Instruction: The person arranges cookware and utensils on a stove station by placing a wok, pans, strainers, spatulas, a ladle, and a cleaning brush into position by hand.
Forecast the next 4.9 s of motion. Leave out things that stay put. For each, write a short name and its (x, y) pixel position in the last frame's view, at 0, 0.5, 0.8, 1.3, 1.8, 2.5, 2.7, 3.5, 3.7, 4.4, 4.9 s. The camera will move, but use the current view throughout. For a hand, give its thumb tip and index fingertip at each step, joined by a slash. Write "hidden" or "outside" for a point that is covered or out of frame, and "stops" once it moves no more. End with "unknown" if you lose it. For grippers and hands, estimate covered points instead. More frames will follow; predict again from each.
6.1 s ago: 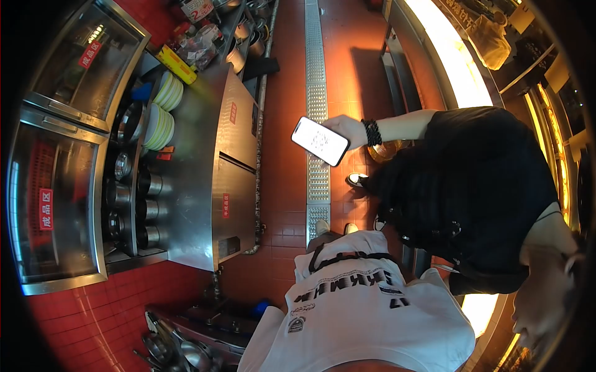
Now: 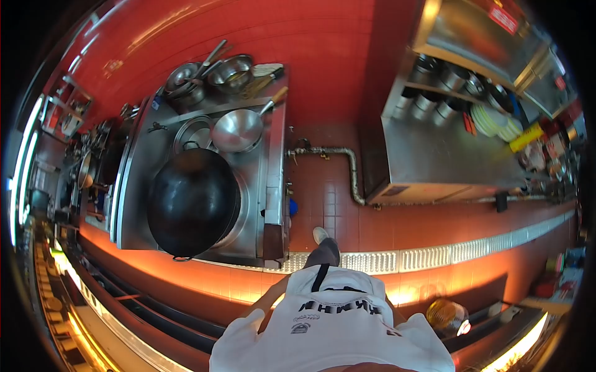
steel pan with short wooden handle: (237, 130) (237, 130) (237, 130) (238, 133) (238, 133) (229, 124) (208, 114) (186, 132) (187, 133) (173, 124) (173, 124)
right hand: (388, 274)/(390, 273) (340, 184)/(340, 187) (275, 161)/(273, 161) (275, 95)/(266, 90) (284, 100)/(278, 98) (278, 127)/(280, 126) (258, 117)/(260, 117) (224, 128)/(227, 128) (225, 126)/(229, 125) (216, 123)/(216, 123) (188, 141)/(192, 143)

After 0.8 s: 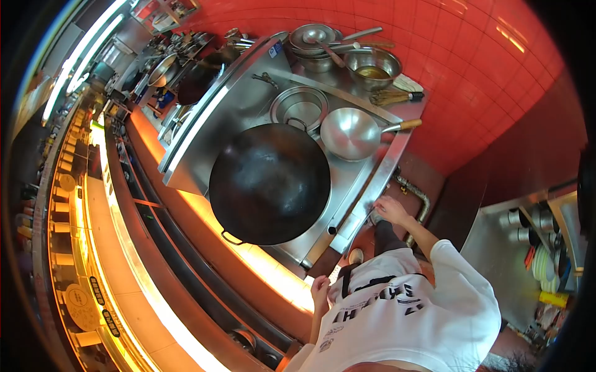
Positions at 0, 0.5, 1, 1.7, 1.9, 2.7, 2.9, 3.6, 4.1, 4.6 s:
steel pan with short wooden handle: (350, 134) (349, 135) (350, 136) (349, 126) (334, 103) (297, 104) (297, 105) (291, 94) stops
left hand: (328, 280)/(325, 277) (351, 240)/(350, 242) (356, 233)/(354, 235) (356, 246)/(355, 246) (353, 260)/(353, 258) (364, 251)/(363, 250) (363, 247)/(362, 246) (284, 270)/(290, 264) (228, 239)/(239, 240) (230, 239)/(241, 241)
right hand: (380, 206)/(377, 203) (410, 127)/(404, 115) (415, 137)/(409, 129) (399, 168)/(400, 168) (386, 146)/(389, 148) (343, 128)/(346, 129) (344, 126)/(348, 125) (343, 126)/(342, 125) (297, 119)/(300, 123) (302, 118)/(305, 123)

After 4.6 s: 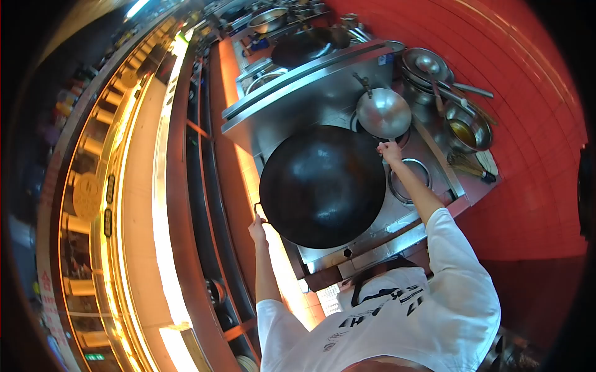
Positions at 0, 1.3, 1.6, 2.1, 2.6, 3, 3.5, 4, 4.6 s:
steel pan with short wooden handle: (384, 113) (389, 115) (389, 125) (380, 127) (381, 126) (369, 117) stops
left hand: (257, 214)/(265, 221) (351, 299)/(351, 298) (343, 294)/(345, 292) (333, 307)/(336, 305) (341, 306)/(344, 304) (340, 286)/(344, 284) (290, 280)/(295, 279) (247, 207)/(251, 217) (248, 202)/(254, 206)
right hand: (380, 143)/(380, 149) (405, 164)/(405, 168) (415, 172)/(416, 175) (407, 178)/(410, 183) (412, 156)/(416, 147) (382, 143)/(384, 135) (368, 138)/(367, 134) (372, 133)/(374, 137) (373, 132)/(377, 141)

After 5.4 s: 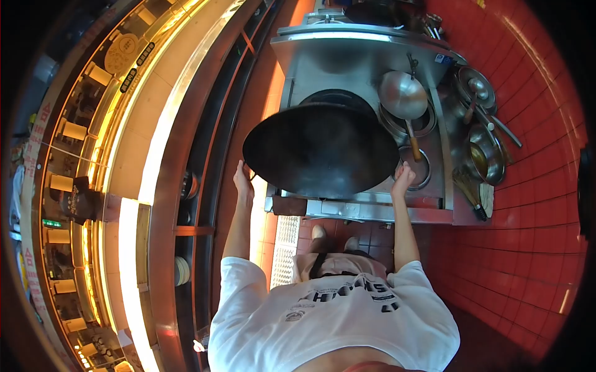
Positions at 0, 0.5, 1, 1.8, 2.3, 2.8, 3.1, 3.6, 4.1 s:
large black wok: (320, 151) (310, 165) (305, 169) stops
long steel ladle: (478, 88) (478, 88) (478, 88) (478, 88) (478, 88) (463, 69) (431, 100) (404, 97) (405, 95)
left hand: (240, 160)/(243, 171) (234, 170)/(235, 181) (230, 182)/(238, 185) (259, 235)/(263, 235) (300, 255)/(303, 256) (303, 241)/(306, 243) (297, 253)/(300, 256) (304, 254)/(308, 255) (307, 251)/(311, 253)
right hand: (407, 162)/(403, 176) (393, 181)/(388, 193) (384, 192)/(378, 199) (465, 143)/(457, 143) (473, 110)/(471, 113) (474, 148)/(474, 149) (449, 178)/(449, 179) (416, 162)/(417, 163) (407, 175)/(413, 167)

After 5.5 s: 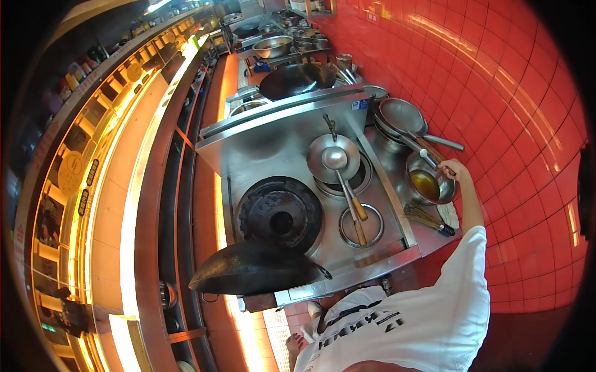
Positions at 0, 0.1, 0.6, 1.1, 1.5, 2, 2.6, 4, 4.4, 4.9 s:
mesh strainer with long wooden handle: (401, 116) (402, 117) (399, 92) (354, 153) (344, 174) (331, 153) stops
left hand: (293, 333)/(296, 332) (289, 330)/(294, 330) (294, 337)/(296, 337) (288, 333)/(292, 332) (291, 339)/(295, 339) (320, 311)/(321, 306) (351, 244)/(352, 247) (337, 254)/(339, 256) (320, 295)/(325, 293) (216, 321)/(221, 317)
right hand: (440, 165)/(442, 166) (442, 165)/(444, 166) (454, 179)/(454, 176) (439, 247)/(437, 241) (414, 243)/(416, 241) (377, 232)/(377, 228) (362, 238)/(365, 232) (380, 209)/(375, 214) (342, 250)/(337, 257) (320, 269)/(321, 272)

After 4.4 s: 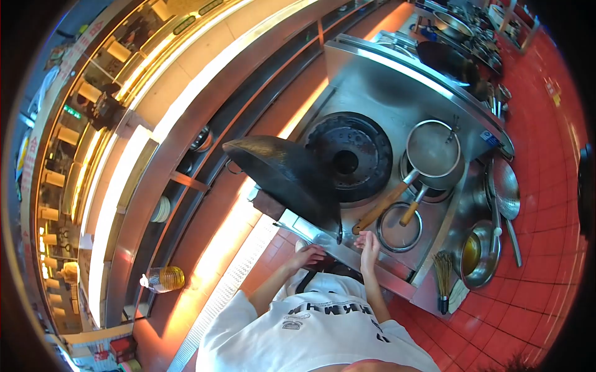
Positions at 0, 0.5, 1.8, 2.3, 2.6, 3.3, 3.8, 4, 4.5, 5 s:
large black wok: (284, 180) (284, 180) (338, 142) (341, 150) stops
left hand: (317, 247)/(322, 250) (219, 190)/(227, 190) (261, 95)/(271, 112) (272, 97)/(282, 118) (272, 101)/(283, 120) (227, 207)/(231, 210) (254, 213)/(257, 216) (271, 235)/(274, 238) (305, 253)/(308, 254) (301, 259)/(304, 259)
right hand: (370, 231)/(361, 233) (340, 229)/(338, 232) (416, 143)/(411, 157) (415, 146)/(410, 157) (416, 144)/(410, 155) (360, 229)/(364, 226) (437, 230)/(437, 228) (495, 249)/(493, 246) (517, 243)/(520, 247) (517, 252)/(519, 249)

